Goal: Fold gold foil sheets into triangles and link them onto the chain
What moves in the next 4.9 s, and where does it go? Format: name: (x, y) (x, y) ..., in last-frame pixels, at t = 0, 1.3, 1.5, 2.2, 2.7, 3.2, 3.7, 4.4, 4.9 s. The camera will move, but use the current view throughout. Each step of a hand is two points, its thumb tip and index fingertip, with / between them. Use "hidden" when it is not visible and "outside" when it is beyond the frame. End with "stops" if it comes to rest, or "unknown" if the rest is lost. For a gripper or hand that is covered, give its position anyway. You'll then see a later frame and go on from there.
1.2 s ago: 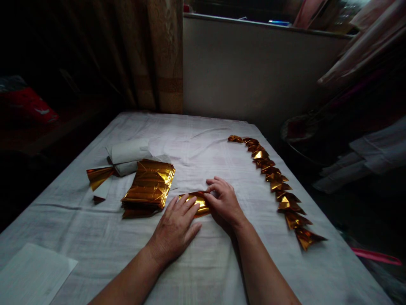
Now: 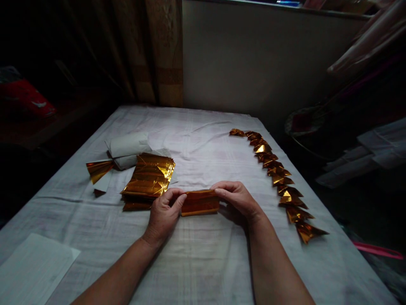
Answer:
gold foil sheet with white backing: (200, 202) (200, 203) (200, 203) (202, 202) (203, 196) stops
left hand: (185, 194)/(186, 195) (184, 195)/(185, 195) (184, 195)/(186, 195) (187, 193)/(189, 180) (190, 187)/(193, 178) (196, 192)/(196, 192) (197, 199)/(197, 193) (197, 199)/(197, 192) (195, 205)/(198, 193)

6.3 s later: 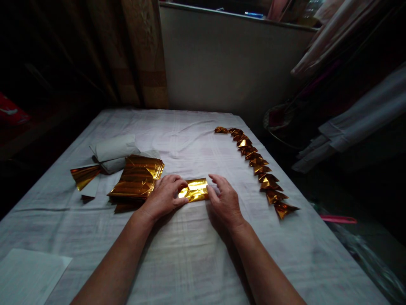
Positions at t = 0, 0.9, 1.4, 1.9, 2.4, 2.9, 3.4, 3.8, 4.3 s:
left hand: (186, 199)/(188, 189) (186, 199)/(187, 189) (185, 198)/(186, 188) (196, 197)/(189, 189) (179, 199)/(183, 189) (189, 204)/(190, 200) (190, 199)/(188, 199) (188, 196)/(188, 196) (189, 195)/(185, 196)
right hand: (210, 186)/(206, 175) (210, 210)/(201, 201) (192, 218)/(192, 195) (199, 216)/(200, 194) (200, 216)/(200, 194) (202, 210)/(200, 194) (202, 195)/(196, 192) (209, 190)/(204, 189) (209, 186)/(207, 189)

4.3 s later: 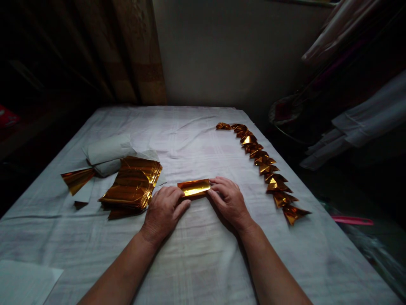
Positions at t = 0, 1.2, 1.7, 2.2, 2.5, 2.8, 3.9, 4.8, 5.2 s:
left hand: (188, 199)/(184, 200) (195, 209)/(201, 196) (189, 201)/(192, 193) (184, 198)/(183, 202) (183, 196)/(181, 201) (183, 197)/(180, 202) (189, 202)/(196, 196) (194, 214)/(191, 196) (196, 216)/(195, 195)
right hand: (210, 189)/(207, 191) (204, 188)/(197, 186) (201, 193)/(199, 194) (208, 194)/(207, 196) (207, 190)/(209, 195) (206, 188)/(210, 194) (207, 187)/(210, 193) (208, 187)/(208, 187) (199, 192)/(204, 196)

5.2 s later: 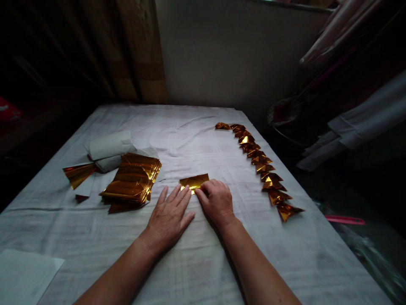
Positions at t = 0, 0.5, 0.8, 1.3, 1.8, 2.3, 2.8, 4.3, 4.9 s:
gold foil sheet with white backing: (193, 184) (194, 184) (195, 184) (196, 186) (194, 186) (192, 183) (190, 177) (191, 197) (188, 188)
left hand: (193, 212)/(193, 192) (191, 210)/(191, 192) (188, 206)/(190, 192) (186, 206)/(189, 191) (185, 204)/(185, 187) (187, 206)/(192, 193) (190, 209)/(190, 189) (179, 199)/(185, 196) (174, 196)/(182, 194)
right hand: (197, 189)/(201, 193) (208, 184)/(210, 186) (215, 182)/(210, 174) (209, 185)/(208, 171) (208, 190)/(203, 178) (204, 190)/(197, 185) (192, 196)/(187, 190) (204, 195)/(198, 194) (204, 193)/(198, 195)

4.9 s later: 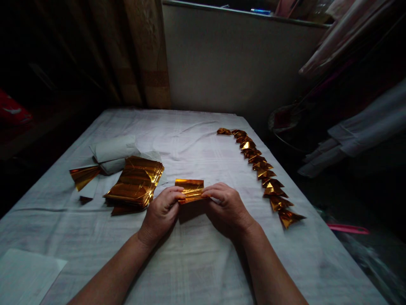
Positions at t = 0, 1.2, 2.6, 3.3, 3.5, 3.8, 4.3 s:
left hand: (177, 199)/(185, 197) (184, 205)/(181, 207) (182, 206)/(185, 201) (182, 208)/(181, 204) (181, 204)/(181, 205) (179, 198)/(179, 197) (180, 194)/(172, 174)
right hand: (206, 198)/(200, 199) (204, 198)/(208, 200) (207, 198)/(208, 181) (207, 202)/(203, 189) (206, 199)/(203, 194) (208, 192)/(205, 194) (209, 189)/(206, 192)

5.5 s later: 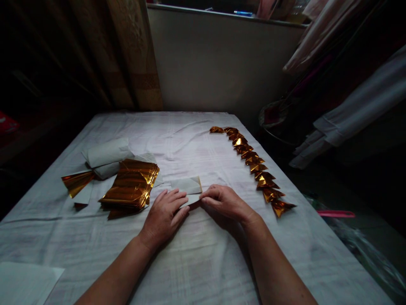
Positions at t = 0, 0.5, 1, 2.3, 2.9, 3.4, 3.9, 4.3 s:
left hand: (187, 208)/(189, 201) (184, 202)/(185, 199) (178, 200)/(185, 194) (194, 218)/(197, 200) (180, 202)/(182, 203) (177, 201)/(179, 203) (174, 201)/(179, 203) (178, 206)/(186, 201)
right hand: (203, 199)/(198, 202) (200, 196)/(198, 199) (198, 192)/(202, 197) (198, 192)/(201, 193) (200, 192)/(201, 189) (183, 214)/(178, 195) (197, 218)/(192, 195) (197, 216)/(195, 195)

